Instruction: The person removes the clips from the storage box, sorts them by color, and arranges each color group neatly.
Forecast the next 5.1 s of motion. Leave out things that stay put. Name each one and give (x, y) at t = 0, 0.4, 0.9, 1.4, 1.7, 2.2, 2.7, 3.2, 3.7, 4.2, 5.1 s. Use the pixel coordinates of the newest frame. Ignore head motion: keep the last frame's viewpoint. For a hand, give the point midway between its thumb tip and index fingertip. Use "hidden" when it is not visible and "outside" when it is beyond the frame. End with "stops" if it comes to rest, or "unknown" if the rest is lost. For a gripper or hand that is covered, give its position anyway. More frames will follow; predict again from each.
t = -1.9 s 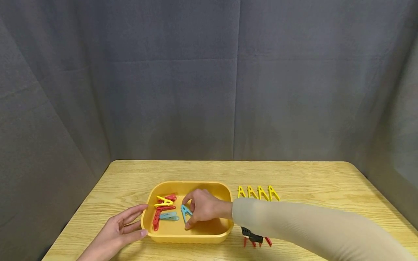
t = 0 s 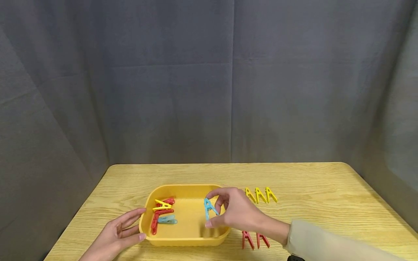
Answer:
light blue clothespin: (210, 207) (232, 209) (257, 209) (269, 211) (270, 212) (269, 212) (268, 212) (266, 212) (266, 212) (266, 212) (264, 220)
right hand: (207, 207) (227, 209) (252, 206) (262, 207) (263, 209) (262, 211) (262, 211) (261, 211) (261, 211) (260, 210) (239, 201)

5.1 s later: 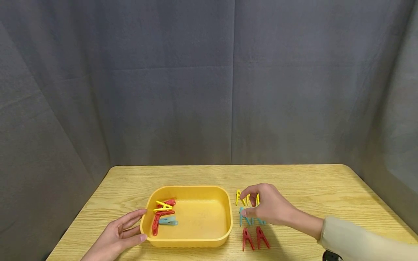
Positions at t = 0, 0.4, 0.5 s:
right hand: (239, 203) (210, 203) unknown

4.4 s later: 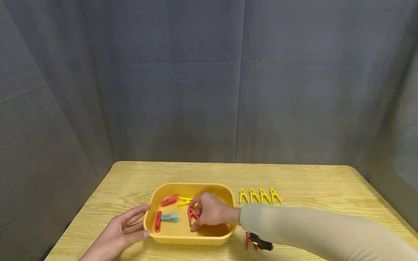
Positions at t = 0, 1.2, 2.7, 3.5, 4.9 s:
red clothespin: (192, 215) (190, 214) (216, 208) (254, 212) (280, 237)
right hand: (193, 214) (191, 215) (213, 207) (248, 210) (273, 233)

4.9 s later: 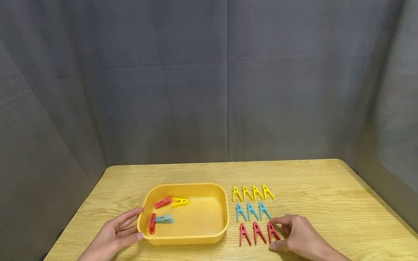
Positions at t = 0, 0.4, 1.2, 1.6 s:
right hand: (266, 228) (264, 228) (252, 212) unknown

